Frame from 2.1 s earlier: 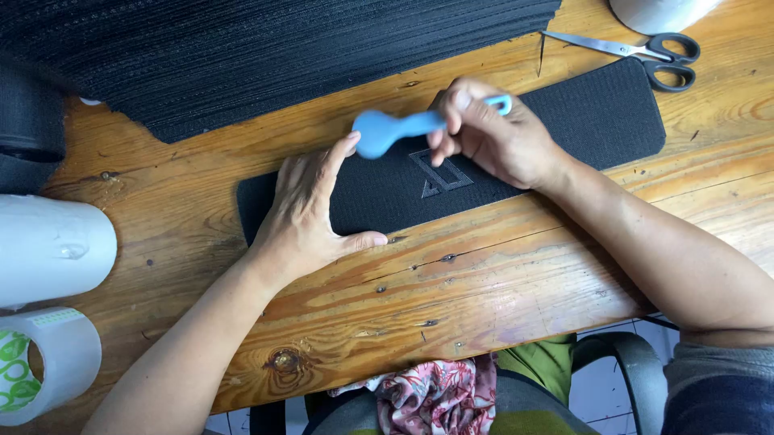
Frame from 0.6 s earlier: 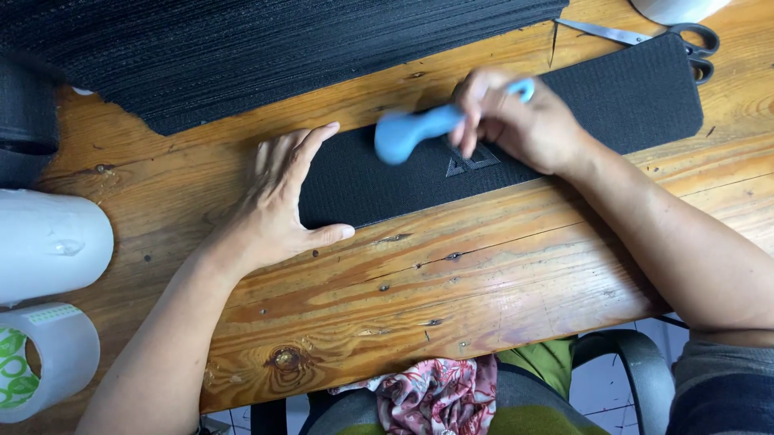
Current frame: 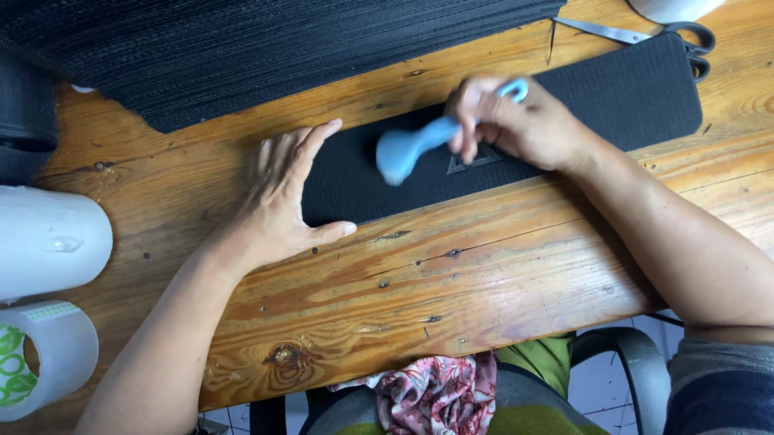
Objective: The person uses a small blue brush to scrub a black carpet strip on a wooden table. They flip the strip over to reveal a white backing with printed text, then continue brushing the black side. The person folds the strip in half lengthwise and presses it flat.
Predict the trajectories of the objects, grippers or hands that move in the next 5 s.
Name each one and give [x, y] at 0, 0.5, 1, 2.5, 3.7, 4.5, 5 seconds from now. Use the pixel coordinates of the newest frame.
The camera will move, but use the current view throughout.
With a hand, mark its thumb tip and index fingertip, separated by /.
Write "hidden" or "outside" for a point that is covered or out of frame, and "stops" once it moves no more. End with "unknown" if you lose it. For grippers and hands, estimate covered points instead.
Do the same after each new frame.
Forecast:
small blue brush: [440, 130] [426, 115] [418, 126] [332, 140] [416, 150] [441, 102] [422, 160]
black carpet strip with logo: [481, 146] [506, 143] [506, 143] [496, 147] [470, 165] [407, 167] [399, 173]
left hand: [351, 227]/[335, 126] [374, 227]/[354, 124] [375, 231]/[346, 124] [320, 248]/[275, 127] [339, 246]/[326, 163] [277, 256]/[263, 160] [358, 230]/[329, 151]
right hand: [467, 103]/[467, 133] [460, 100]/[451, 124] [445, 103]/[442, 137] [349, 121]/[351, 149] [434, 128]/[430, 154] [473, 68]/[466, 104] [440, 134]/[439, 167]

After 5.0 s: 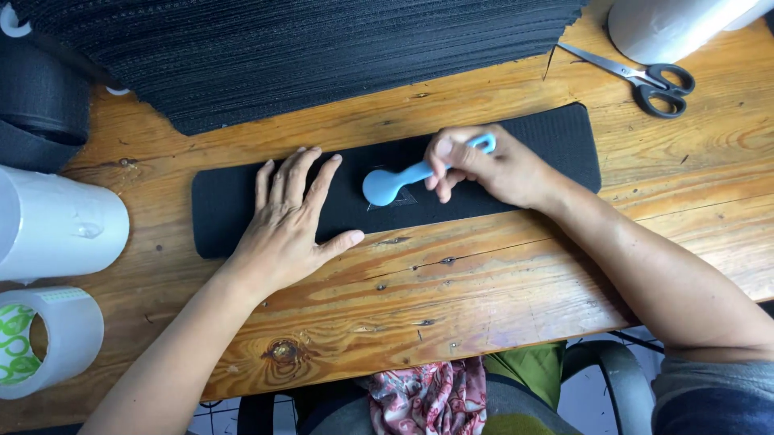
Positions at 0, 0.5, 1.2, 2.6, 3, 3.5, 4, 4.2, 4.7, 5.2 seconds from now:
small blue brush: [421, 170] [455, 120] [459, 166] [548, 80] [498, 88] stops
black carpet strip with logo: [399, 182] [391, 186] [375, 187] [337, 196] [338, 196] [340, 196] [338, 196] [339, 196] [342, 195] [346, 194]
left hand: [359, 234]/[336, 159] [353, 234]/[353, 172] [362, 233]/[351, 169] [320, 251]/[319, 176] [318, 252]/[319, 177] [318, 250]/[319, 178] [319, 250]/[319, 177] [320, 249]/[320, 175] [324, 248]/[322, 175] [335, 238]/[336, 172]
right hand: [438, 147]/[437, 178] [490, 98]/[473, 120] [478, 139]/[473, 167] [585, 31]/[570, 75] [539, 80]/[512, 85] [531, 92]/[531, 86] [513, 125]/[539, 149] [514, 119]/[537, 149] [519, 121]/[538, 151] [524, 117]/[539, 145]

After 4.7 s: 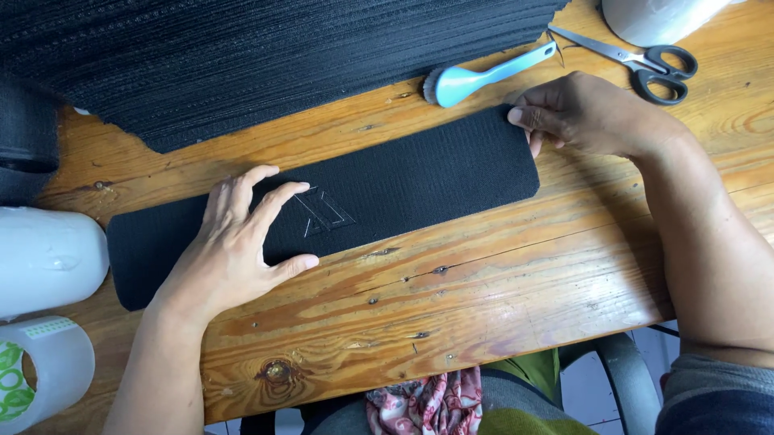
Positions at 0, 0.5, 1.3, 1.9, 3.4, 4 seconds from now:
small blue brush: [486, 76] [486, 76] [446, 155] [529, 66] [413, 160] [418, 154]
left hand: [311, 261]/[303, 187] [321, 251]/[317, 183] stops
right hand: [509, 116]/[531, 146] [514, 111]/[531, 139] [490, 159]/[464, 136] [566, 61]/[558, 44] [446, 160]/[422, 144] [451, 150]/[427, 136]

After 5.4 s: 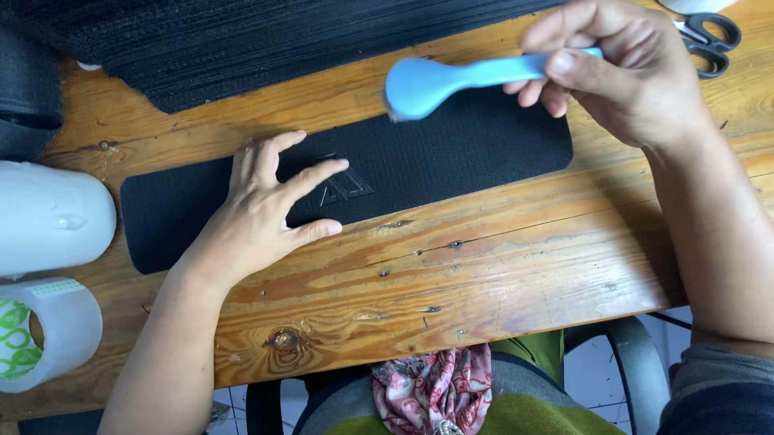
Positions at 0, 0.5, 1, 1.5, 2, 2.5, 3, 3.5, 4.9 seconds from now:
small blue brush: [484, 74] [460, 125] [506, 87] [562, 47] [568, 82] [589, 93] [571, 57] [564, 39] [604, 52]
right hand: [553, 61]/[527, 42] [478, 109]/[475, 106] [523, 57]/[512, 76] [610, 11]/[590, 26] [598, 50]/[577, 59] [622, 57]/[600, 72] [641, 12]/[633, 26] [621, 3]/[592, 25] [668, 7]/[653, 21]

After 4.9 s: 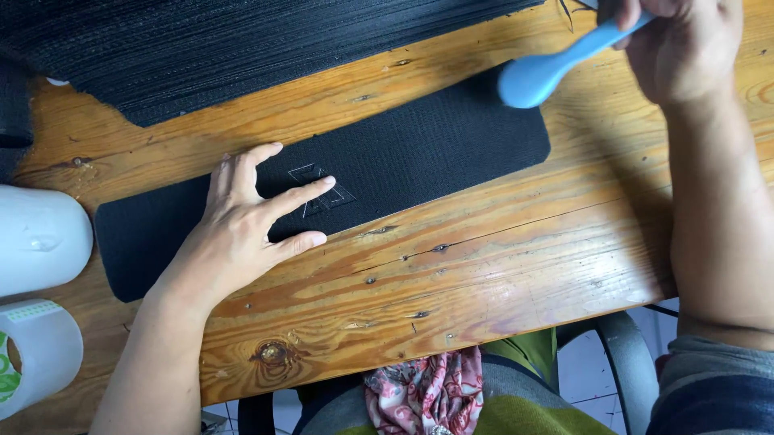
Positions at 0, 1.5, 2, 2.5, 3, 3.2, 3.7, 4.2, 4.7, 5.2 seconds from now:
small blue brush: [578, 51] [439, 116] [545, 38] [550, 51] [561, 95] [486, 163] [475, 118] [447, 113] [440, 117] [493, 61]
black carpet strip with logo: [324, 185] [385, 171] [389, 170] [386, 171] [387, 172] [387, 170] [385, 170] [387, 171] [402, 166] [407, 165]
left hand: [316, 237]/[329, 184] [385, 223]/[348, 139] [386, 222]/[373, 163] [384, 222]/[373, 163] [386, 222]/[374, 164] [386, 222]/[374, 163] [386, 220]/[373, 163] [385, 222]/[361, 148] [404, 220]/[364, 125] [380, 227]/[355, 130]
right hand: [637, 5]/[624, 19] [451, 98]/[445, 121] [590, 2]/[555, 39] [587, 14]/[561, 46] [581, 58]/[570, 83] [484, 141]/[497, 169] [483, 82]/[479, 112] [465, 89]/[456, 109] [455, 95]/[447, 114] [527, 30]/[511, 51]

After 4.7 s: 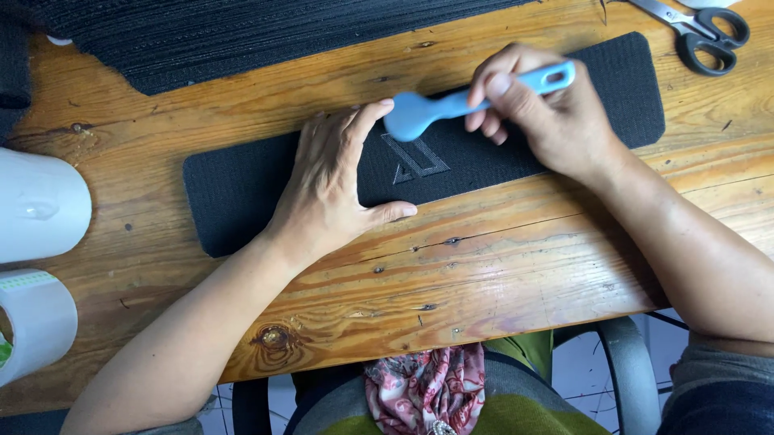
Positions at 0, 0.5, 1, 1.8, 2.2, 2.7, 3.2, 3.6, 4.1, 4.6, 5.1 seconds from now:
small blue brush: [467, 103] [522, 49] [505, 89] [433, 88] [431, 108] [406, 105] [414, 96] [411, 153] [400, 196] [360, 185] [334, 158]
black carpet strip with logo: [421, 152] [427, 152] [440, 146] [437, 146] [438, 146] [450, 145] [454, 144] [445, 145] [446, 145] [466, 144] [471, 146]
left hand: [418, 210]/[386, 106] [392, 215]/[376, 111] [355, 219]/[331, 125] [356, 217]/[329, 125] [356, 219]/[328, 124] [371, 218]/[339, 118] [303, 243]/[276, 130] [289, 243]/[269, 135] [297, 242]/[272, 134] [320, 240]/[290, 137] [323, 240]/[269, 106]
right hand: [486, 80]/[473, 101] [563, 17]/[543, 39] [534, 52]/[532, 82] [449, 56]/[442, 84] [444, 80]/[440, 101] [420, 81]/[414, 104] [434, 65]/[426, 91] [418, 127]/[419, 147] [403, 170]/[414, 193] [354, 155]/[370, 187] [359, 139]/[358, 146]

